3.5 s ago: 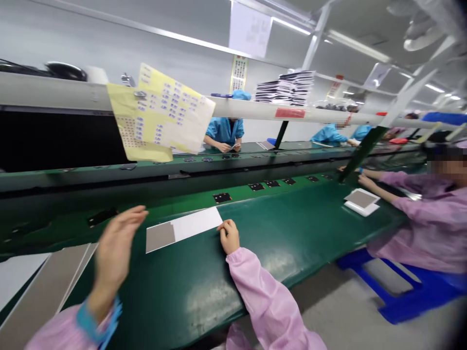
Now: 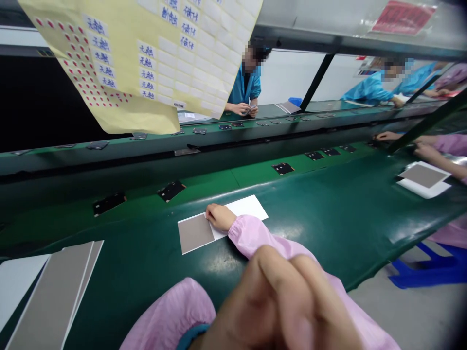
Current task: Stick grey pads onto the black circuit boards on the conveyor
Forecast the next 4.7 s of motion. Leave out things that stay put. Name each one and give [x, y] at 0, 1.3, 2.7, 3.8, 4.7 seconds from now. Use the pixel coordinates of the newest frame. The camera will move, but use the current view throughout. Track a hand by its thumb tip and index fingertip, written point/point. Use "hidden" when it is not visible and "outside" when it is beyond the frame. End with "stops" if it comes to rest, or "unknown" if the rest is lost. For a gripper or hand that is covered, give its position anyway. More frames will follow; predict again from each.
small grey pad: [209, 217] [184, 179] [209, 179] [248, 172] [248, 172]
right hand: [210, 216]/[208, 218] [194, 180]/[193, 182] [216, 183]/[211, 183] [218, 221]/[213, 222] [215, 221]/[215, 223]

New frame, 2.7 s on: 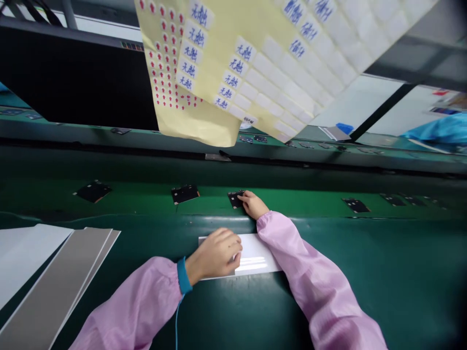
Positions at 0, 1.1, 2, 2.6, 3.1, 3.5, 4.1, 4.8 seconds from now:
small grey pad: [239, 197] [298, 213] stops
small grey pad: hidden [233, 243] [232, 247] [225, 190] [232, 193] [239, 195] [247, 209] [247, 209]
small grey pad: hidden hidden hidden hidden hidden hidden [232, 247] [234, 237]
left hand: [239, 253]/[240, 252] [225, 270]/[229, 260] [223, 270]/[234, 259] [223, 268]/[234, 259] [223, 268]/[234, 258] [222, 269]/[234, 259] [223, 270]/[228, 265] [223, 270]/[231, 261]
right hand: [242, 200]/[236, 199] [237, 247]/[232, 248] [234, 246]/[233, 250] [229, 191]/[227, 192] [234, 193]/[233, 193] [248, 201]/[239, 195] [232, 253]/[229, 250] [236, 234]/[235, 237]

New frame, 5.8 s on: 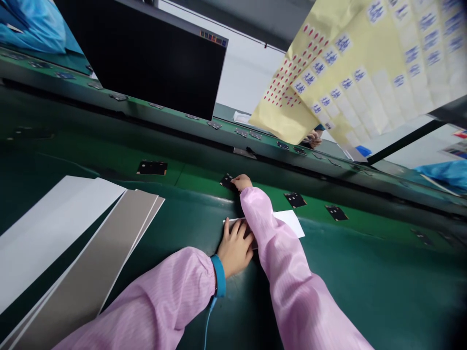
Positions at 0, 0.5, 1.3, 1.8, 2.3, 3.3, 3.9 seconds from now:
small grey pad: [231, 180] [239, 183] [266, 191] stops
small grey pad: hidden hidden [252, 229] [255, 222] [195, 176] [205, 179] [219, 182]
left hand: [252, 247]/[255, 234] [251, 245]/[254, 236] [248, 245]/[253, 241] [249, 246]/[253, 243] [250, 252]/[253, 244] [253, 251]/[253, 240] [250, 250]/[254, 247]
right hand: [232, 181]/[232, 182] [243, 188]/[236, 185] [257, 232]/[253, 233] [255, 221]/[255, 224] [197, 176]/[198, 178] [207, 182]/[203, 180] [258, 226]/[254, 226]

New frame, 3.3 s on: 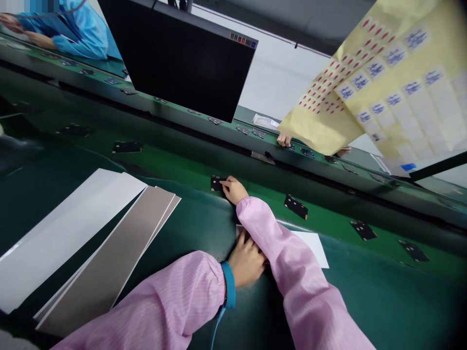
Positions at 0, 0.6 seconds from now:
small grey pad: [221, 182] [236, 187]
right hand: [223, 185]/[219, 183] [274, 238]/[269, 237]

